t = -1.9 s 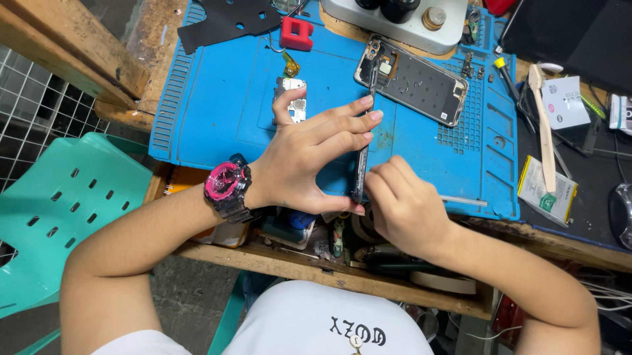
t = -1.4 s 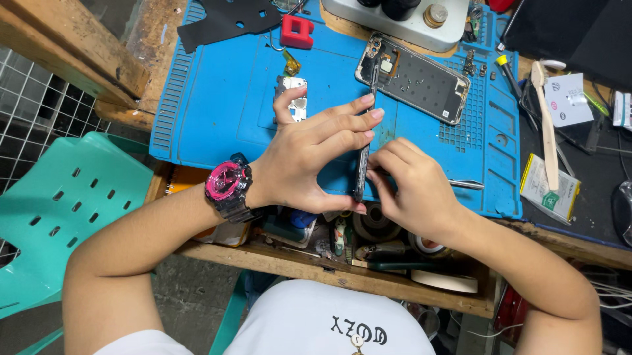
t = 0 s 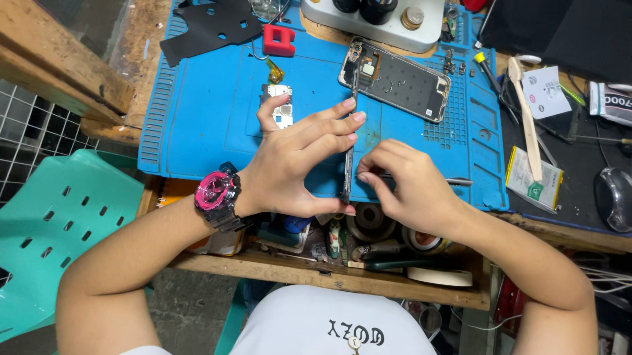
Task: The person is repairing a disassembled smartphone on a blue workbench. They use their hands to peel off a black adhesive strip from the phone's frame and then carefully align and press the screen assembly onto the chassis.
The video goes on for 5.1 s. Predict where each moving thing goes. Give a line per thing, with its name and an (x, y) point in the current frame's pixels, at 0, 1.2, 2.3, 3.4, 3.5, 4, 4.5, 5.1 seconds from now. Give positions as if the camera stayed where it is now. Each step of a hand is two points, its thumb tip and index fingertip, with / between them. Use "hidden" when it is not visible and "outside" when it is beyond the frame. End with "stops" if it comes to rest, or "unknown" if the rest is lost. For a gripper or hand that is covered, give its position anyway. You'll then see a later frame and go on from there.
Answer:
thin metal pry tool: (452, 180) (442, 161) (443, 163) (443, 163) (443, 164) (444, 165) (441, 164) (441, 199)
right hand: (364, 178)/(365, 171) (359, 157)/(360, 148) (360, 157)/(362, 150) (360, 156)/(361, 149) (360, 157)/(361, 152) (361, 161)/(364, 154) (359, 160)/(359, 155) (355, 208)/(356, 199)

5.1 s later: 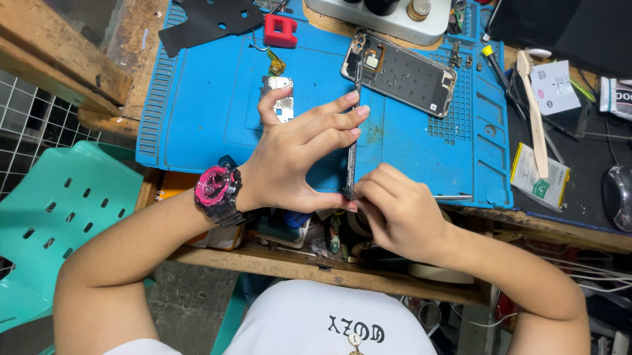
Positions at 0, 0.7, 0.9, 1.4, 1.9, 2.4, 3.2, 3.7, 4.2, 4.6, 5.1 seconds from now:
thin metal pry tool: (446, 197) (448, 172) (448, 174) (451, 188) (448, 180) (448, 178) (446, 188) (449, 155) (445, 198) (449, 168) (448, 169)
right hand: (357, 204)/(359, 195) (361, 170)/(363, 165) (362, 170)/(362, 163) (366, 189)/(367, 183) (361, 173)/(361, 168) (363, 170)/(363, 163) (365, 196)/(362, 187) (363, 151)/(363, 143) (358, 206)/(356, 196) (364, 164)/(365, 157) (361, 167)/(361, 160)

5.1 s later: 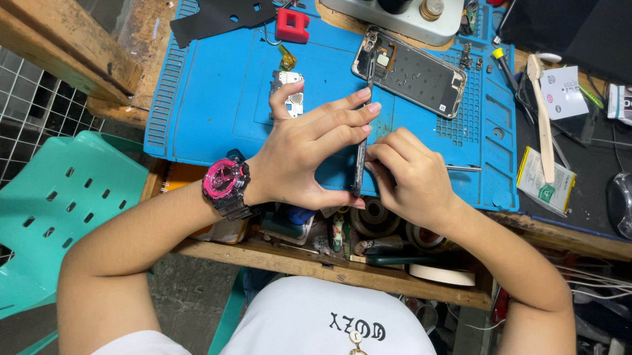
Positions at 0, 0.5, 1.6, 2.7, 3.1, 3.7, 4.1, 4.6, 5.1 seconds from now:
black phone frame with screen: (363, 140) (365, 139) (379, 98) (351, 109) (361, 110) (356, 108) (357, 108) (367, 119) (350, 99)
thin metal pry tool: (456, 168) (454, 205) (447, 120) (458, 135) (457, 144) (462, 122) (459, 129) (457, 136) (462, 119)
left hand: (361, 200)/(364, 139) (363, 201)/(364, 140) (342, 182)/(342, 85) (348, 178)/(353, 80) (348, 183)/(356, 83) (353, 178)/(351, 76) (354, 176)/(353, 76) (351, 185)/(363, 83) (354, 167)/(350, 67)
right hand: (369, 163)/(369, 156) (369, 200)/(365, 191) (425, 78)/(423, 79) (375, 146)/(368, 139) (376, 158)/(363, 145) (378, 134)/(368, 126) (377, 137)/(368, 128) (377, 160)/(366, 148) (376, 130)/(369, 123)

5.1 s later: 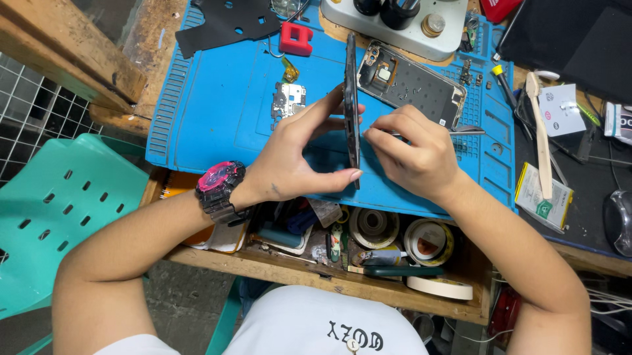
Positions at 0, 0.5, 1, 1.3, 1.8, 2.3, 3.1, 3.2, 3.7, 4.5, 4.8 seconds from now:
black phone frame with screen: (352, 111) (361, 114) (369, 125) (370, 128) (370, 130) (370, 132) (369, 130) (369, 130) (369, 129) (352, 144) (347, 122)
thin metal pry tool: (460, 132) (458, 140) (463, 147) (460, 145) (457, 149) (455, 156) (454, 157) (453, 161) (454, 161) (415, 142) (456, 100)
left hand: (354, 177)/(352, 81) (356, 183)/(354, 84) (354, 193)/(364, 94) (353, 194)/(365, 96) (352, 193)/(365, 96) (352, 193)/(367, 98) (353, 192)/(364, 96) (352, 192)/(365, 97) (353, 191)/(364, 96) (351, 190)/(359, 98) (355, 177)/(351, 87)
right hand: (376, 141)/(370, 134) (376, 151)/(366, 138) (380, 146)/(377, 133) (379, 148)/(371, 134) (376, 148)/(369, 134) (371, 165)/(368, 158) (373, 156)/(371, 149) (373, 160)/(367, 153) (373, 159)/(368, 149) (384, 139)/(383, 124) (376, 128)/(371, 119)

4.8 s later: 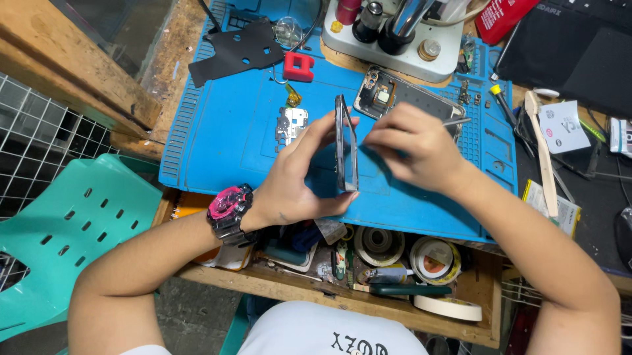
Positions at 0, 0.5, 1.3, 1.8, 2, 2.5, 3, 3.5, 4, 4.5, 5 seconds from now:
black phone frame with screen: (346, 145) (346, 135) (341, 188) (347, 194) (346, 200) (346, 202) (347, 201) (347, 202) (346, 204) (348, 204) (348, 210)
thin metal pry tool: (452, 121) (448, 143) (412, 149) (411, 149) (473, 164) (472, 172) (469, 175) (469, 175) (466, 173) (471, 172) (465, 178)
left hand: (355, 197)/(349, 113) (356, 192)/(345, 105) (356, 225)/(353, 139) (352, 222)/(361, 147) (352, 225)/(361, 145) (354, 222)/(362, 149) (349, 221)/(362, 145) (347, 223)/(362, 150) (347, 221)/(362, 148) (351, 221)/(365, 155) (342, 223)/(365, 159)
right hand: (376, 148)/(370, 140) (372, 155)/(363, 144) (384, 152)/(383, 143) (386, 148)/(387, 143) (382, 154)/(383, 146) (381, 155)/(382, 148) (379, 162)/(380, 154) (379, 163)/(380, 157) (376, 171)/(378, 165) (381, 173)/(382, 165) (375, 189)/(373, 180)

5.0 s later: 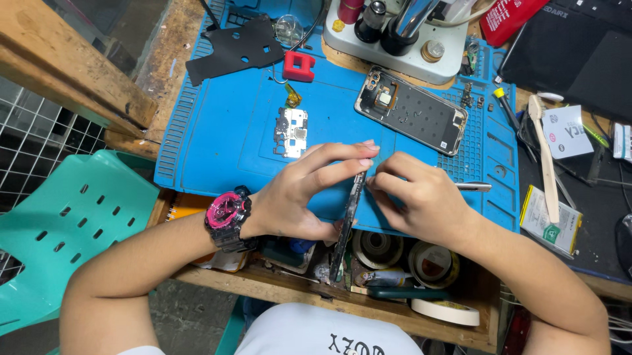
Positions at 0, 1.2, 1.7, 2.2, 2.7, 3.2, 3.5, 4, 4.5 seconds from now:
right hand: (376, 195)/(375, 186) (379, 179)/(382, 169) (380, 174)/(381, 166) (379, 169)/(380, 162) (382, 166)/(385, 161) (381, 168)/(381, 160) (374, 178)/(379, 180) (377, 173)/(380, 164) (375, 175)/(377, 166)

